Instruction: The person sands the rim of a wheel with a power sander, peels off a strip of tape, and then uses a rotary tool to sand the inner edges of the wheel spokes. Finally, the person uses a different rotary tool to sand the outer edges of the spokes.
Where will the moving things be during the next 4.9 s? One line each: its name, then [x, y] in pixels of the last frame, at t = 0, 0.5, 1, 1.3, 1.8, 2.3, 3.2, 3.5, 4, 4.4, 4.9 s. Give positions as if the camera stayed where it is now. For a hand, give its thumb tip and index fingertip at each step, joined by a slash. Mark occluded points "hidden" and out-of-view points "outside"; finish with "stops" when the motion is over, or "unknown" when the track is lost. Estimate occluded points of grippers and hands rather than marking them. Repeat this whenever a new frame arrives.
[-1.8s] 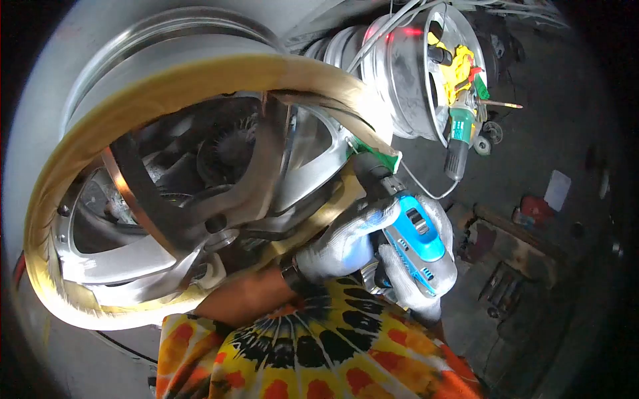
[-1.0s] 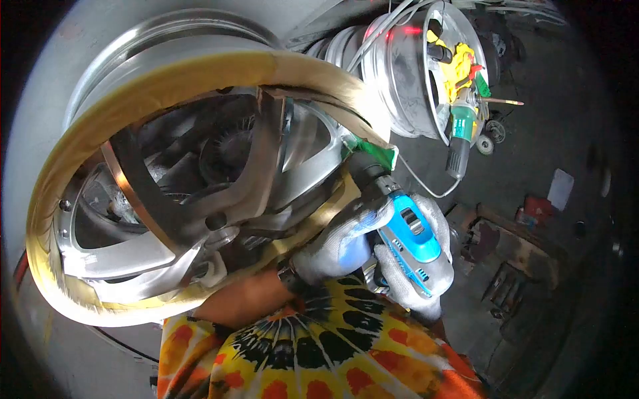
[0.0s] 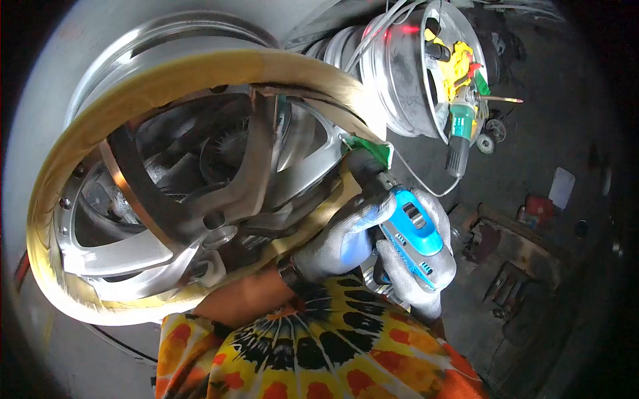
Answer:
blue cordless drill: [407, 222] [408, 227] [411, 220] [410, 223] [413, 228] [459, 268] [482, 135] [474, 122] [470, 120] [478, 137] [478, 137]
left hand: [379, 196]/[406, 194] [377, 200]/[406, 199] [389, 196]/[412, 194] [390, 200]/[414, 199] [391, 211]/[413, 209] [416, 305]/[430, 258] [440, 214]/[435, 202] [411, 232]/[406, 222] [363, 269]/[357, 255] [237, 349]/[241, 335] [156, 311]/[151, 315]
right hand: [383, 243]/[398, 212] [384, 237]/[411, 197] [388, 243]/[410, 207] [392, 243]/[413, 208] [387, 252]/[418, 215] [435, 306]/[461, 269] [479, 150]/[494, 131] [477, 134]/[485, 116] [476, 122]/[482, 107] [487, 169]/[498, 156] [417, 244]/[425, 226]

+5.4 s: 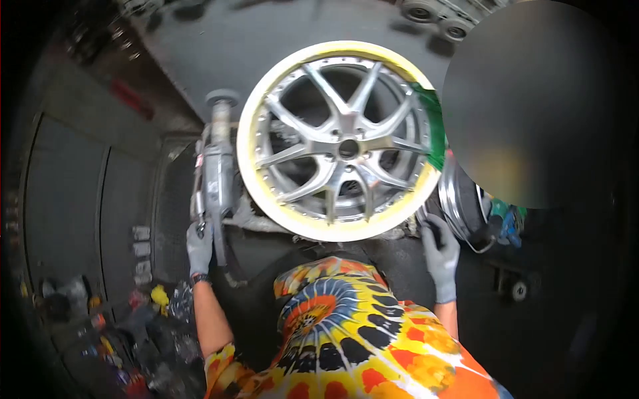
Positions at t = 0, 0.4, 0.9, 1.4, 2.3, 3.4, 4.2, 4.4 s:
small silver air tool: [199, 207] [171, 253] [331, 265] [443, 207] [429, 169] [429, 176] [430, 183] [417, 158]
left hand: [205, 221]/[201, 221] [181, 262]/[176, 260] [354, 306]/[341, 312] [430, 111]/[443, 99] [428, 97]/[432, 92] [429, 96]/[433, 92] [425, 99]/[440, 80] [395, 98]/[386, 56]
right hand: [427, 226]/[429, 215] [404, 247]/[406, 232] [329, 335]/[363, 274] [448, 217]/[460, 200] [432, 174]/[444, 162] [432, 173]/[443, 165] [431, 190]/[441, 178] [425, 175]/[424, 159]

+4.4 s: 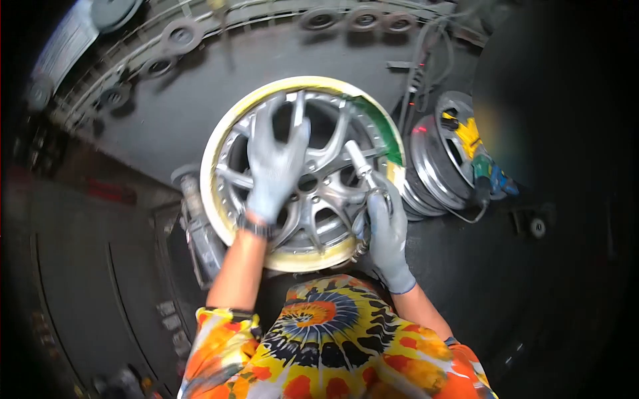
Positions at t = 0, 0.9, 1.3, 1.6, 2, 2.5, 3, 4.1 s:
small silver air tool: [365, 174] [200, 286] [201, 275] [203, 274] [205, 281] [199, 273] stops
left hand: [316, 133]/[291, 95] [204, 305]/[206, 302] [205, 292]/[208, 287] [211, 292]/[214, 287] [208, 289]/[210, 287] [163, 260]/[156, 260] [357, 95]/[360, 81] [380, 216]/[378, 204]
right hand: [372, 194]/[368, 175] [312, 248]/[305, 225] [384, 196]/[386, 180] [389, 138]/[392, 127] [401, 120]/[403, 111] [396, 128]/[406, 114] [382, 130]/[390, 117] [472, 185]/[478, 177]

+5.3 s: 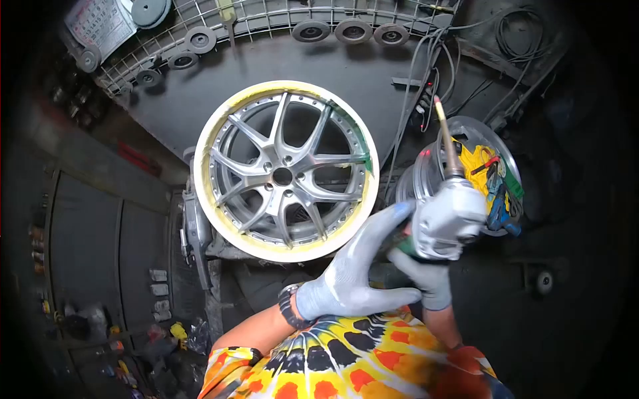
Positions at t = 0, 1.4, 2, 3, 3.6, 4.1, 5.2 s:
green and silver grinder with long pointed bit: [446, 217] [376, 218] [384, 204] [349, 197] [309, 193] [304, 187] [300, 188]
left hand: [408, 287]/[401, 197] [354, 108]/[354, 104] [349, 118]/[351, 120] [310, 206]/[326, 201] [297, 223]/[319, 219] [293, 212]/[314, 217] [302, 208]/[321, 220]
right hand: [387, 253]/[402, 213] [348, 233]/[390, 204] [347, 221]/[397, 199] [313, 214]/[369, 172] [293, 179]/[326, 150] [287, 165]/[324, 143] [286, 168]/[321, 145]

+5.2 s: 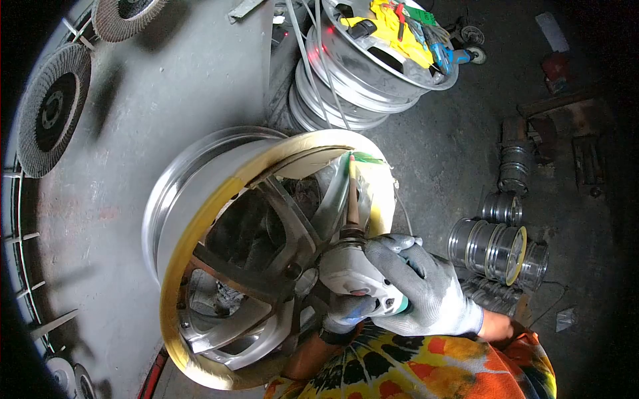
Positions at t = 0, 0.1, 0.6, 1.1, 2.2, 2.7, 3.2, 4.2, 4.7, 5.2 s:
green and silver grinder with long pointed bit: [355, 275] [352, 272] [352, 275] [347, 270] [345, 272] [342, 279] [349, 273] stops
left hand: [364, 273]/[379, 253] [363, 271]/[378, 251] [352, 266]/[370, 258] [349, 258]/[374, 245] [354, 253]/[368, 242] [348, 252]/[362, 242] [366, 249]/[372, 244] [342, 248]/[350, 246] [336, 247]/[352, 240] [343, 253]/[350, 245]
right hand: [374, 312]/[368, 248] [371, 309]/[365, 246] [373, 305]/[366, 244] [368, 305]/[359, 242] [367, 304]/[357, 246] [367, 309]/[355, 255] [370, 306]/[361, 248] [367, 300]/[359, 245] [368, 301]/[356, 248] [370, 295]/[361, 247]

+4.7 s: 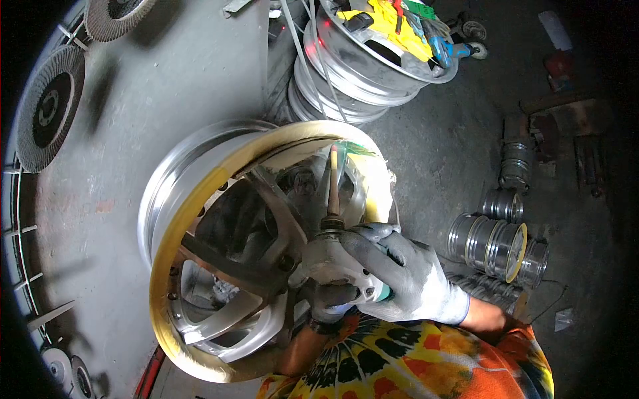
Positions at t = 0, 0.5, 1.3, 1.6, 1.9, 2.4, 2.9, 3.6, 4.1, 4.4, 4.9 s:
green and silver grinder with long pointed bit: [337, 265] [340, 266] [340, 265] [338, 276] [340, 277] [345, 263] [359, 268] [359, 267] [352, 264] [358, 270] [351, 266]
left hand: [330, 240]/[345, 233] [339, 247]/[345, 238] [351, 247]/[352, 241] [345, 251]/[348, 246] [342, 258]/[346, 252] [353, 251]/[360, 246] [351, 262]/[375, 248] [342, 251]/[365, 242] [342, 248]/[362, 239] [345, 249]/[366, 239] [342, 250]/[356, 239]
right hand: [359, 295]/[346, 240] [361, 289]/[352, 240] [361, 298]/[353, 244] [364, 304]/[353, 256] [363, 305]/[356, 253] [358, 298]/[356, 240] [372, 299]/[364, 243] [369, 299]/[361, 240] [366, 297]/[356, 239] [371, 301]/[365, 245] [364, 299]/[355, 241]

